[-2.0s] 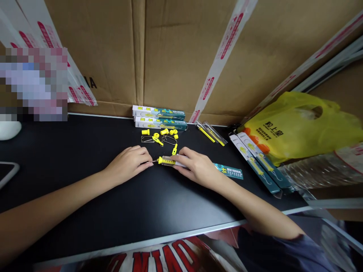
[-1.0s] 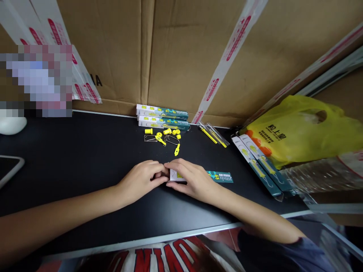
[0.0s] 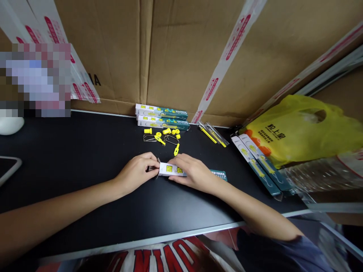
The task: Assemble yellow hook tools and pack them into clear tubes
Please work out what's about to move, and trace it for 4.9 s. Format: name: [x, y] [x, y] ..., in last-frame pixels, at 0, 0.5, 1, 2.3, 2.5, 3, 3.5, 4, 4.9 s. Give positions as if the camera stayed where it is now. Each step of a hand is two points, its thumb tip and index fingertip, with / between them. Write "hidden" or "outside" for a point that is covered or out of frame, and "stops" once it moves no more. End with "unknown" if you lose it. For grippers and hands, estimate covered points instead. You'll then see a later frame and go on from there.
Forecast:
left hand: [158, 168]/[160, 172] [155, 172]/[160, 164] [152, 173]/[153, 168] [155, 170]/[157, 170] [158, 173]/[157, 174] [158, 170]/[160, 164] [159, 171]/[159, 172] [158, 173]/[159, 173] [156, 171]/[153, 172]

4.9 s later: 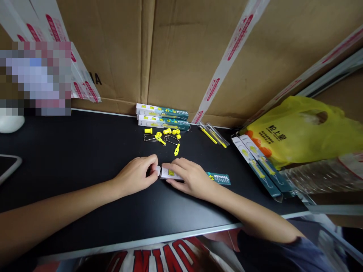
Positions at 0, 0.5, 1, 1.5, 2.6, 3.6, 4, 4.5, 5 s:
white and teal product box: [195, 176] [195, 177] [194, 177] [195, 177] [184, 146] [163, 112] stops
left hand: [156, 171]/[153, 173] [159, 171]/[156, 173] [159, 171]/[157, 173] [164, 185]/[161, 175] [153, 152]/[154, 138] [145, 141]/[135, 114] [146, 144]/[140, 119] [147, 145]/[143, 124] [153, 159]/[160, 158]
right hand: [169, 181]/[163, 168] [168, 182]/[162, 169] [167, 184]/[166, 172] [167, 184]/[166, 172] [202, 155]/[202, 146] [180, 122]/[182, 114] [179, 122]/[181, 116] [181, 123]/[185, 114] [207, 134]/[207, 132]

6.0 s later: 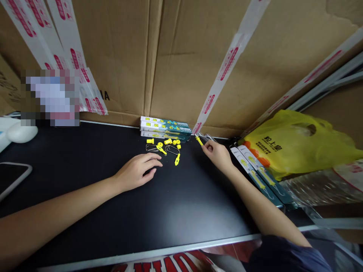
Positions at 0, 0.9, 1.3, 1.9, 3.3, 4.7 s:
yellow rod with metal spring: [202, 144] [153, 169] [156, 178] [165, 177] [164, 181] [164, 175]
small yellow cap: [178, 142] [178, 142] [178, 142] [178, 142] [182, 144] [176, 173]
left hand: [154, 169]/[162, 167] [158, 160]/[163, 166] [163, 163]/[164, 167] [163, 165]/[162, 166] [164, 183]/[164, 183] [159, 177]/[162, 176]
right hand: [203, 148]/[205, 151] [171, 183]/[170, 186] [170, 185]/[167, 186] [165, 193]/[167, 192] [184, 147]/[181, 142] [171, 176]/[171, 175]

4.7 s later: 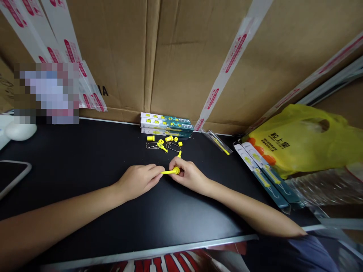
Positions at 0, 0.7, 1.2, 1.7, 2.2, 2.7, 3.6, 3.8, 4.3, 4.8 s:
yellow rod with metal spring: [164, 173] [161, 170] [162, 179] [162, 176] [162, 175] [159, 166] [155, 155] stops
small yellow cap: [176, 171] [171, 168] [163, 178] [156, 176] hidden hidden hidden hidden hidden hidden
left hand: [160, 175]/[163, 174] [158, 171]/[160, 171] [162, 180]/[163, 172] [156, 175]/[164, 173] [162, 177]/[164, 175] [159, 167]/[161, 166] [156, 158]/[155, 160] stops
right hand: [171, 174]/[172, 173] [172, 171]/[168, 168] [162, 185]/[165, 179] [165, 183]/[168, 179] [166, 179]/[169, 180] [178, 156]/[177, 155] [177, 157]/[176, 160] [177, 157]/[176, 160] [177, 156]/[175, 157] [168, 146]/[166, 145]

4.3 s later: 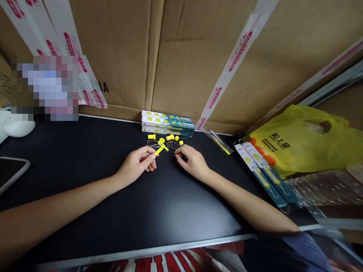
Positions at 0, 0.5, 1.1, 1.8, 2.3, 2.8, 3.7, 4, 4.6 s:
yellow rod with metal spring: [156, 153] [156, 154] [156, 155] [153, 163] [157, 171] [156, 169] [156, 170] [156, 173] [157, 174]
small metal hook: [171, 145] hidden hidden [166, 161] hidden hidden [165, 168] [166, 174] [165, 172]
left hand: [157, 155]/[156, 157] [157, 156]/[156, 157] [157, 156]/[157, 158] [161, 166]/[160, 165] [163, 174]/[159, 174] [163, 168]/[161, 172] [162, 168]/[162, 171] [165, 170]/[161, 178] [166, 173]/[160, 180]
right hand: [178, 155]/[176, 155] [169, 144]/[166, 143] [173, 145]/[172, 147] [166, 163]/[170, 162] [160, 177]/[163, 173] [163, 170]/[166, 170] [167, 161]/[172, 166] [164, 170]/[168, 171] [166, 172]/[170, 172]

